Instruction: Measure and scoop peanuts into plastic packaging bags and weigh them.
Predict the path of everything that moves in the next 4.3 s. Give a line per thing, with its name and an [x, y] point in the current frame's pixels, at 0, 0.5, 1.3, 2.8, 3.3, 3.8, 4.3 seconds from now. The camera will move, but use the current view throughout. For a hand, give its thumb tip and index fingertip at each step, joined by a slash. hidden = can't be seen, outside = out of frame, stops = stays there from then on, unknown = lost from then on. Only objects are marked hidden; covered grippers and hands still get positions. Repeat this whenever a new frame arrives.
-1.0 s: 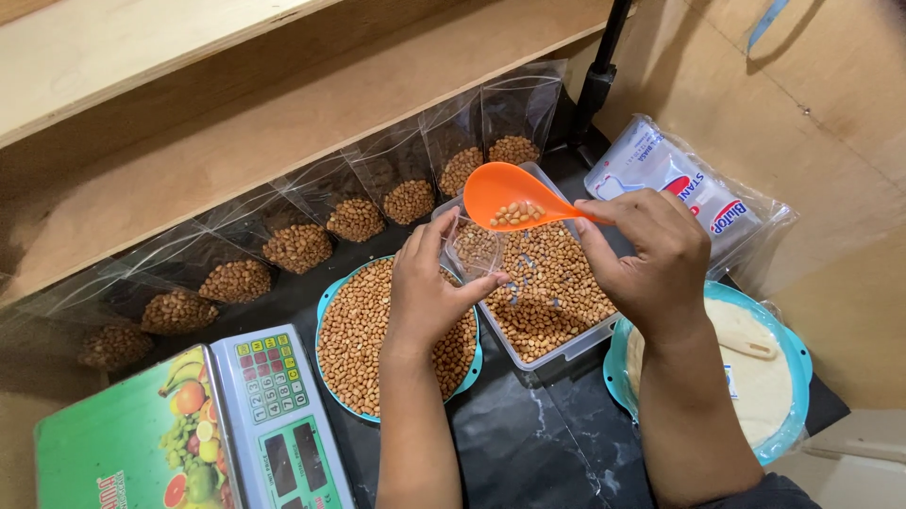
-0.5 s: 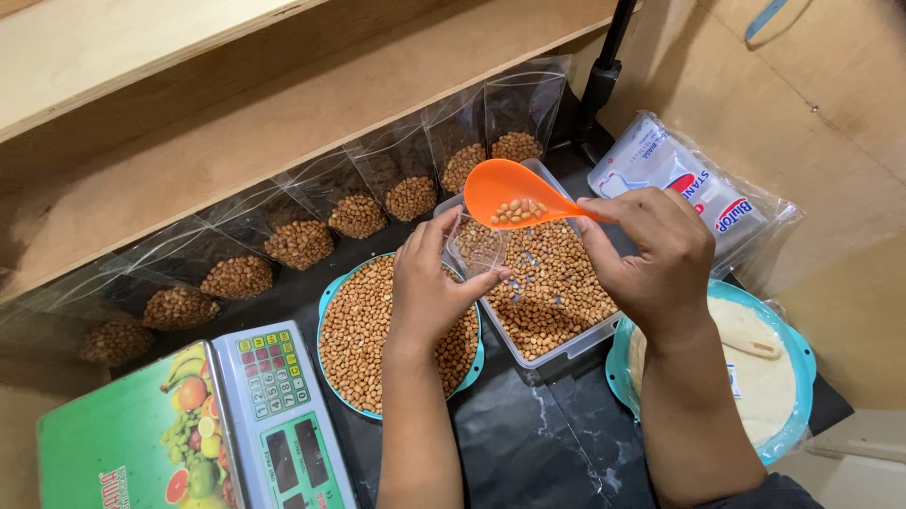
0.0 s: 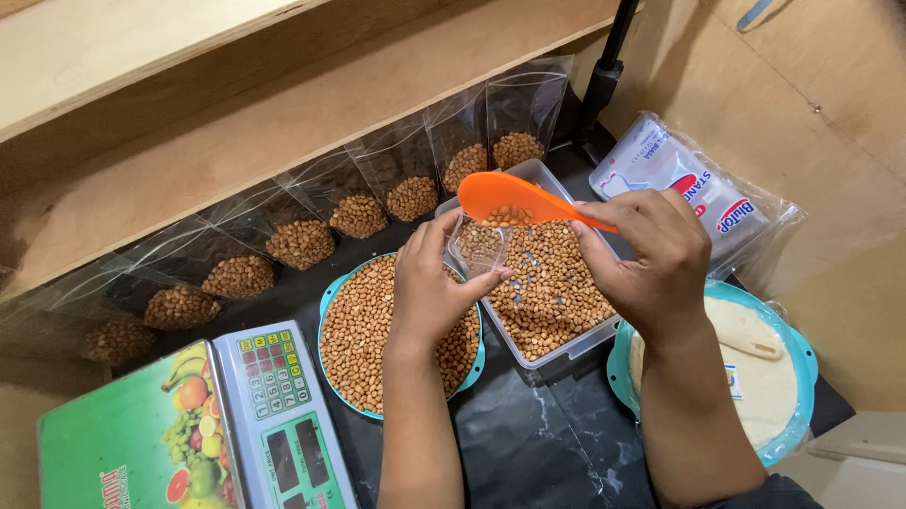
orange plastic scoop: [518, 199] [532, 191] [543, 209] [570, 241] [593, 292] [572, 312] [555, 293]
clear plastic pouch with peanuts: [478, 247] [467, 243] [434, 237] [444, 242] stops
left hand: [512, 280]/[461, 212] [503, 274]/[451, 207] [474, 256]/[415, 199] [483, 264]/[427, 203] [490, 265]/[434, 203] stops
right hand: [583, 224]/[585, 208] [591, 218]/[597, 207] [593, 239]/[569, 210] [616, 283]/[600, 265] [659, 334]/[639, 311] [635, 349]/[612, 328] [621, 296]/[600, 288]

